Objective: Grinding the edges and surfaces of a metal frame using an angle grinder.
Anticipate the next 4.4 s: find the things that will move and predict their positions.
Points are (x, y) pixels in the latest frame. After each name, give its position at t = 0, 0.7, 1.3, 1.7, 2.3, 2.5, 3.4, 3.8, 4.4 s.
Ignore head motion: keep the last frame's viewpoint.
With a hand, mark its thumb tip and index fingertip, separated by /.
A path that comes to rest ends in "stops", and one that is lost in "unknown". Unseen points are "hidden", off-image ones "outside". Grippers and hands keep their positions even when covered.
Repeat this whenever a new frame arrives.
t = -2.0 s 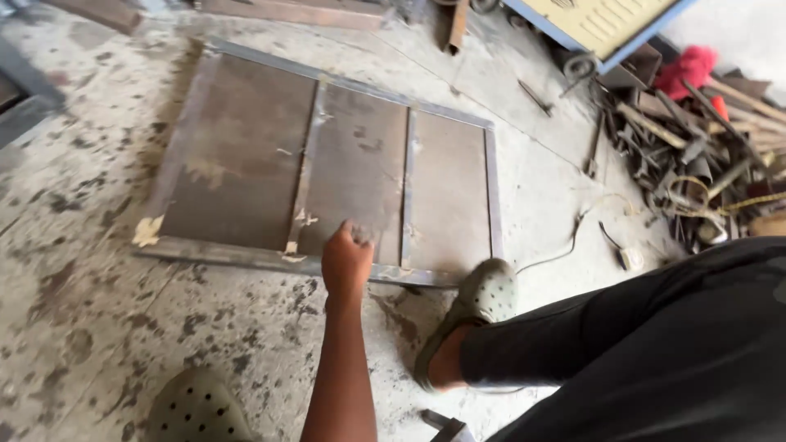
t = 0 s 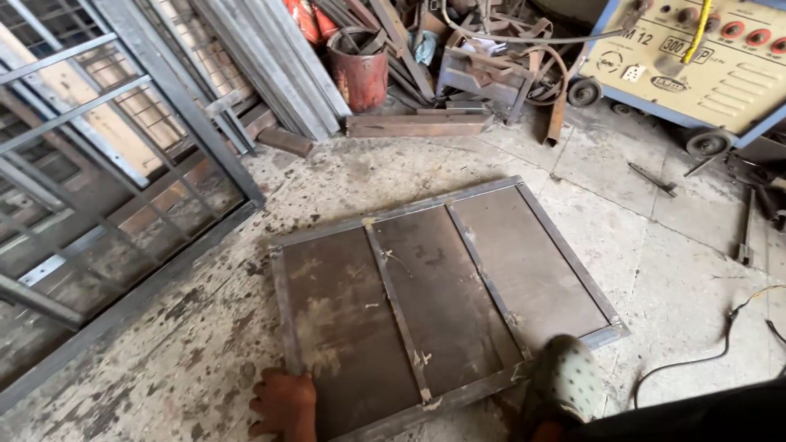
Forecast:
metal frame with sheet panels: (436, 307) (426, 286) stops
left hand: (308, 378)/(278, 389) (557, 310)/(511, 273) (543, 302)/(492, 273) (541, 301)/(486, 273) (543, 300)/(485, 273) (541, 300)/(484, 274) (548, 312)/(490, 281) (551, 325)/(504, 292) (543, 314)/(498, 280)
right hand: (736, 157)/(721, 166) (496, 257)/(515, 258) (494, 255)/(513, 261) (492, 253)/(507, 259) (498, 257)/(503, 260) (491, 250)/(504, 259) (495, 254)/(507, 264) (514, 274)/(524, 283) (501, 253)/(519, 262)

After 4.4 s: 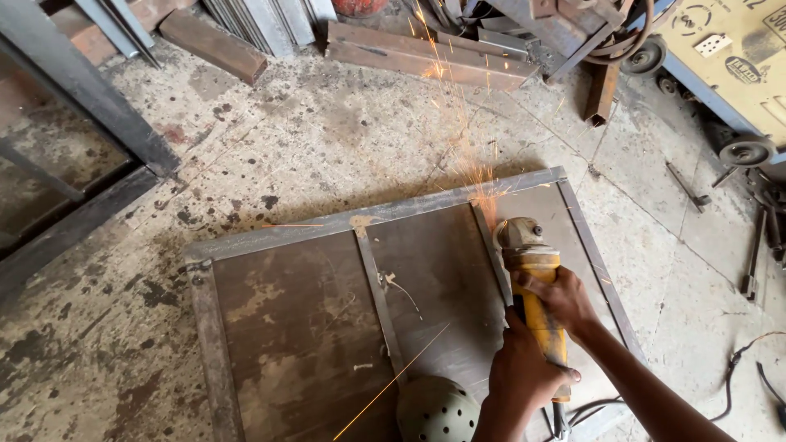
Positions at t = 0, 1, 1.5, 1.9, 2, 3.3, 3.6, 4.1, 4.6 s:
yellow angle grinder: (538, 304) (463, 337) (462, 333) (462, 330) (468, 330) (300, 328) (285, 291) (274, 296) (271, 301)
left hand: (579, 380)/(513, 313) (525, 379)/(456, 338) (513, 367)/(454, 338) (517, 371)/(453, 338) (523, 380)/(452, 336) (365, 365)/(290, 321) (331, 331)/(256, 304) (319, 332)/(249, 300) (314, 333)/(242, 299)
right hand: (519, 276)/(531, 283) (427, 331)/(450, 301) (430, 312)/(441, 292) (433, 314)/(443, 295) (438, 315)/(446, 294) (260, 320)/(282, 289) (249, 282)/(270, 253) (239, 290)/(251, 262) (234, 298)/(245, 268)

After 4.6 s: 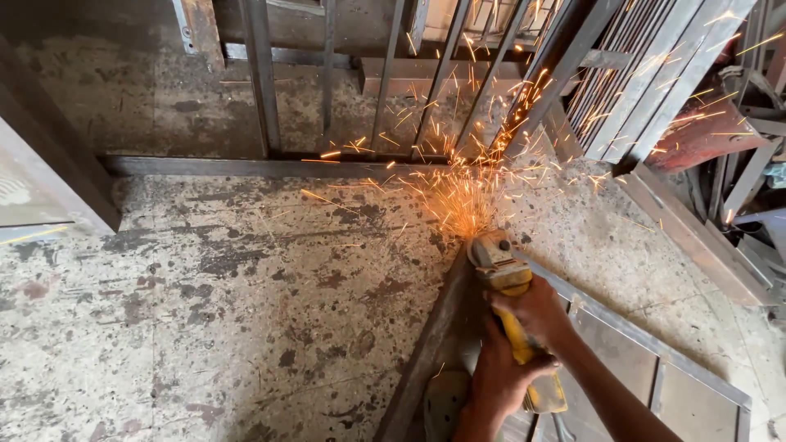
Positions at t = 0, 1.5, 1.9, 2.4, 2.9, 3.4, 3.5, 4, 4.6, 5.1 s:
yellow angle grinder: (518, 319) (518, 311) (521, 309) (519, 307) (517, 306) (516, 304) (512, 304) stops
left hand: (560, 364)/(499, 303) (555, 360)/(498, 301) (554, 354)/(500, 299) (549, 350)/(499, 295) (546, 351)/(497, 298) (540, 345)/(500, 293) (535, 343)/(502, 295) (515, 304)/(491, 292) (505, 298)/(490, 296) (502, 299)/(491, 296)
right hand: (490, 298)/(497, 283) (500, 299)/(503, 287) (500, 293)/(505, 280) (497, 289)/(498, 275) (494, 289)/(497, 276) (495, 277)/(498, 271) (491, 278)/(495, 272) (497, 269)/(500, 278) (488, 267)/(491, 274) (489, 265)/(492, 271)

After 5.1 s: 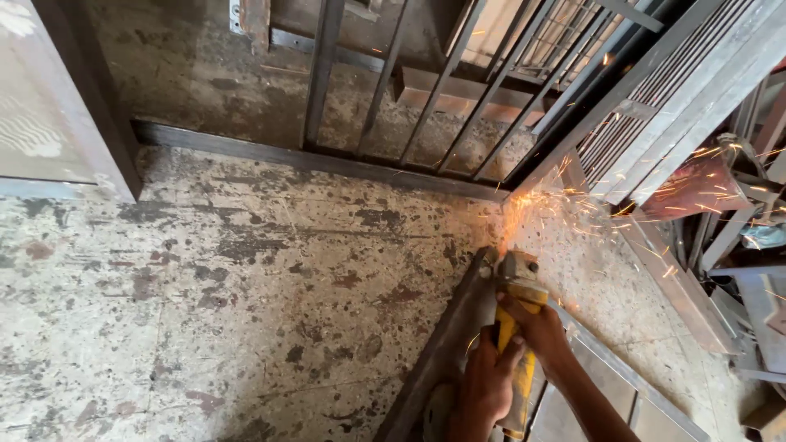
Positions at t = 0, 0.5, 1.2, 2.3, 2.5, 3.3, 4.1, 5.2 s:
left hand: (517, 335)/(501, 328) (519, 336)/(501, 337) (520, 329)/(500, 323) (519, 329)/(501, 319) (521, 327)/(505, 323) (520, 341)/(502, 332) (519, 336)/(507, 329) (543, 349)/(512, 321)
right hand: (502, 296)/(502, 302) (500, 298)/(501, 308) (500, 290)/(500, 301) (497, 289)/(495, 291) (495, 291)/(493, 293) (507, 304)/(504, 304) (501, 290)/(500, 298) (508, 315)/(510, 296)

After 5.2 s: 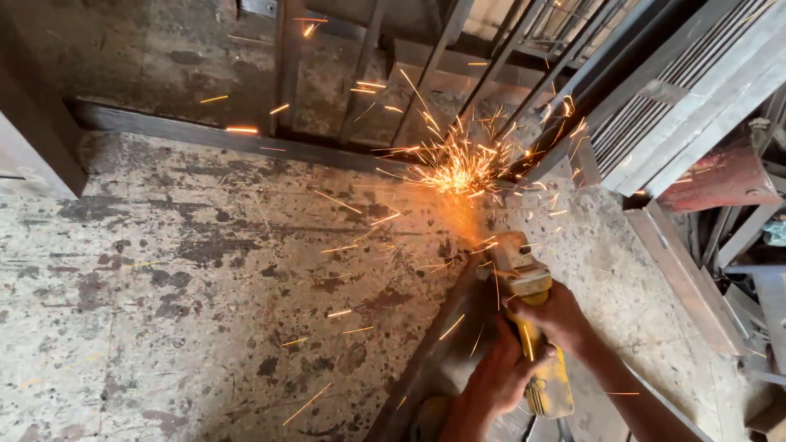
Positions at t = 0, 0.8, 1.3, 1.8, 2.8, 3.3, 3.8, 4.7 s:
left hand: (550, 346)/(515, 313) (548, 347)/(507, 310) (543, 362)/(542, 340) (553, 359)/(503, 310) (547, 356)/(506, 312) (549, 352)/(513, 316) stops

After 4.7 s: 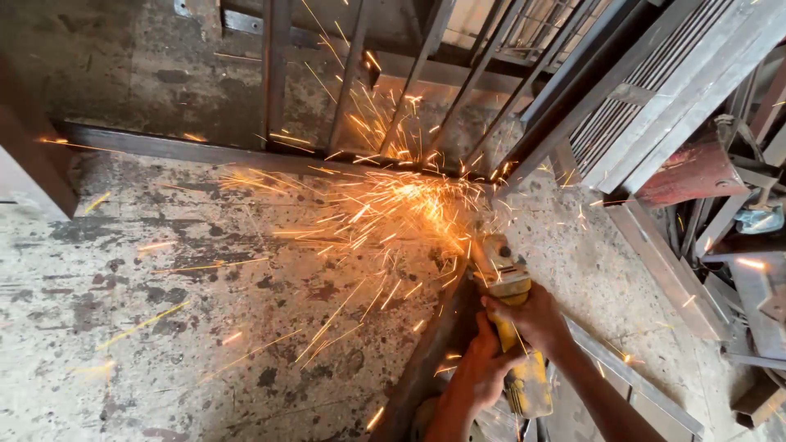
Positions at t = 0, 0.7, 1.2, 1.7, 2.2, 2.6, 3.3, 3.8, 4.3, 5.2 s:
yellow angle grinder: (513, 324) (518, 327) (520, 325) (517, 338) (516, 332) (518, 333) (559, 301) (566, 285) (513, 231) (491, 206)
left hand: (531, 350)/(498, 323) (534, 352)/(509, 320) (536, 350)/(495, 312) (536, 361)/(489, 313) (535, 357)/(491, 315) (537, 360)/(488, 318) (555, 292)/(541, 279) (560, 273)/(556, 264) (514, 218)/(520, 213) (472, 192)/(504, 187)
right hand: (489, 304)/(500, 287) (493, 309)/(498, 291) (495, 308)/(500, 289) (492, 316)/(501, 296) (495, 315)/(495, 297) (498, 312)/(503, 296) (499, 278)/(512, 276) (501, 264)/(530, 268) (445, 229)/(471, 236) (437, 215)/(465, 213)

